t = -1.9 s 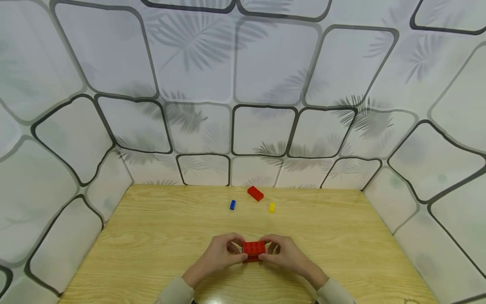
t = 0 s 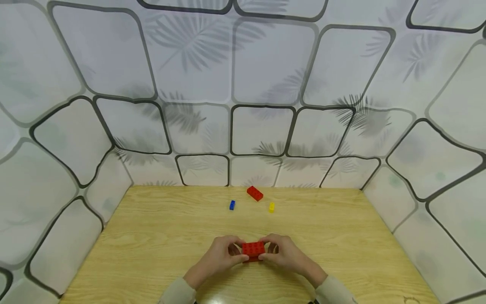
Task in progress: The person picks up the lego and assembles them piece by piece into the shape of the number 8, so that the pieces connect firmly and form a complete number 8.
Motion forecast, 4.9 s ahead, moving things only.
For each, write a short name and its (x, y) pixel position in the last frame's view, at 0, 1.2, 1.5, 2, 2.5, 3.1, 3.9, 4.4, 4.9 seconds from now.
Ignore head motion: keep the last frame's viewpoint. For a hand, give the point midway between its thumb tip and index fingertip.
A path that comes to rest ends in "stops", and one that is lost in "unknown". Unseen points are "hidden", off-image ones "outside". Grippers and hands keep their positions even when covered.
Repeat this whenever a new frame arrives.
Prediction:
right hand: (257, 249) (257, 249) (257, 249) (262, 233) (270, 220) (274, 212) (274, 207) stops

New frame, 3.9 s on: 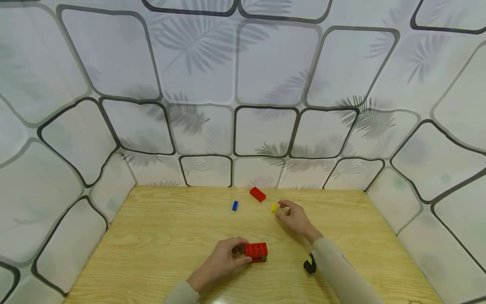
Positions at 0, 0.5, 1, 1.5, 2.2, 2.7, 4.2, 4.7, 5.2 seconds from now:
small yellow lego brick: (275, 208) (275, 208) (275, 207) (275, 207) (275, 207) (273, 211) (272, 227) (271, 233) (269, 238)
right hand: (277, 208) (276, 207) (275, 207) (275, 207) (275, 208) (273, 212) (270, 229) (269, 235) (267, 239)

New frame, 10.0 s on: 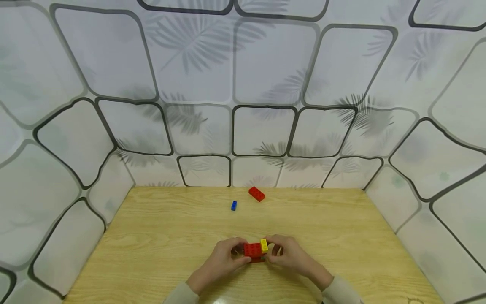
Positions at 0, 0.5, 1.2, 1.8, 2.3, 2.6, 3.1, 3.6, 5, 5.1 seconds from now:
left hand: (251, 252) (251, 251) (248, 242) (233, 222) (231, 213) (230, 209) (230, 207) (232, 206) (235, 209) (235, 210)

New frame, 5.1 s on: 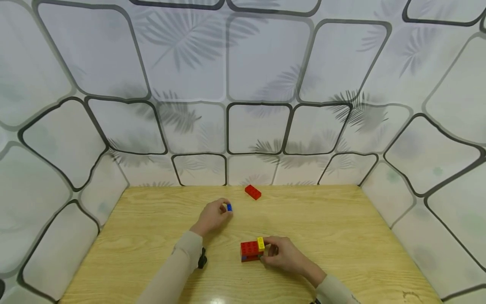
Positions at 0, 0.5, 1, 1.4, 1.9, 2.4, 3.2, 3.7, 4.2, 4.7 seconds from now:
small blue lego brick: (229, 207) (231, 212) (232, 214) (234, 216) (236, 219) (237, 225) (239, 236) (242, 240) (243, 243) (244, 244)
left hand: (231, 209) (233, 213) (234, 215) (235, 218) (238, 221) (240, 226) (242, 236) (244, 241) (246, 244) (247, 246)

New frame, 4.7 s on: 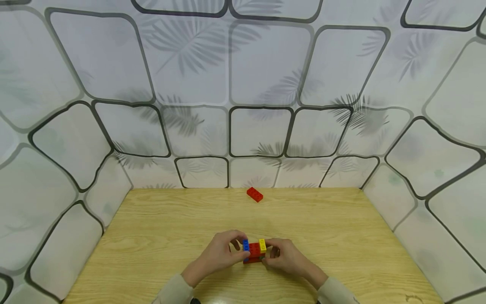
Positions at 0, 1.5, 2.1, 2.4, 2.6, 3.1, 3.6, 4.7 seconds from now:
right hand: (259, 253) (259, 253) (259, 253) (259, 253) (259, 253) (265, 244) (266, 226) (263, 210)

